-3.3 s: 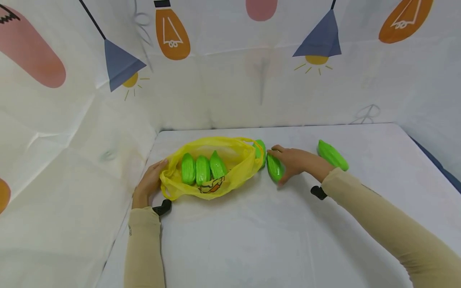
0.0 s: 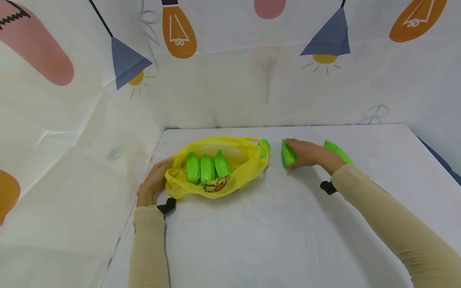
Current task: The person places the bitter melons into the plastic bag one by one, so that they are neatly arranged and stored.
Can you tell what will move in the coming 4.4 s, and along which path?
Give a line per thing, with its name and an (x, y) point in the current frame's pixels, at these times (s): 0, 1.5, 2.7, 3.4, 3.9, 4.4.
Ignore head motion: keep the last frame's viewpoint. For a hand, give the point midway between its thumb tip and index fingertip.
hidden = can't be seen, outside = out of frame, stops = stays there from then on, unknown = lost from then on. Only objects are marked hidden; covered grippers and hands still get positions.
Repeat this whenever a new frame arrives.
green bitter melon: (289, 154) (278, 131) (228, 163) (230, 166) (232, 167) (235, 166)
right hand: (288, 155) (279, 136) (226, 166) (228, 163) (234, 172) (237, 173)

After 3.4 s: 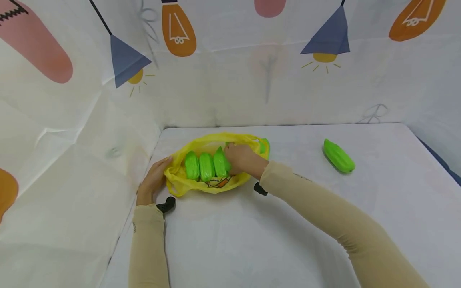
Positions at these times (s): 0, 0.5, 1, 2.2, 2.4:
right hand: (228, 162) (233, 171) (236, 172) (230, 169) (225, 170)

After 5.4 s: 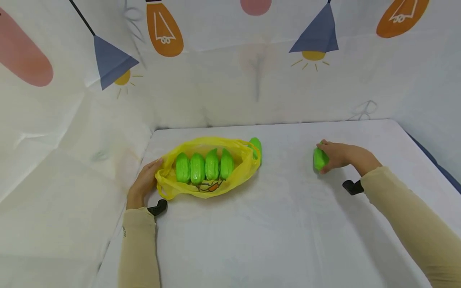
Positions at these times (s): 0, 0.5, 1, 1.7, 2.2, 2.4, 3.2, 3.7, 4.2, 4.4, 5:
green bitter melon: (321, 158) (290, 135) (220, 151) (199, 168) (190, 168) (189, 169) (199, 166) stops
right hand: (323, 160) (290, 138) (218, 154) (193, 171) (183, 174) (181, 173) (195, 170) (198, 169) (200, 169) (206, 166) (266, 151)

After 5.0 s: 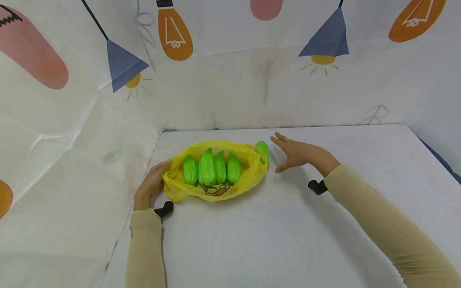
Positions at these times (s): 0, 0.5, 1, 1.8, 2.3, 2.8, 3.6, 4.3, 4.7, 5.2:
green bitter melon: (262, 154) (262, 154) (261, 154) (257, 154) (257, 154) (264, 133) (240, 145) (221, 166) stops
right hand: (273, 154) (260, 160) (258, 157) (250, 162) (252, 160) (262, 139) (238, 152) (217, 174) (215, 169) (214, 170)

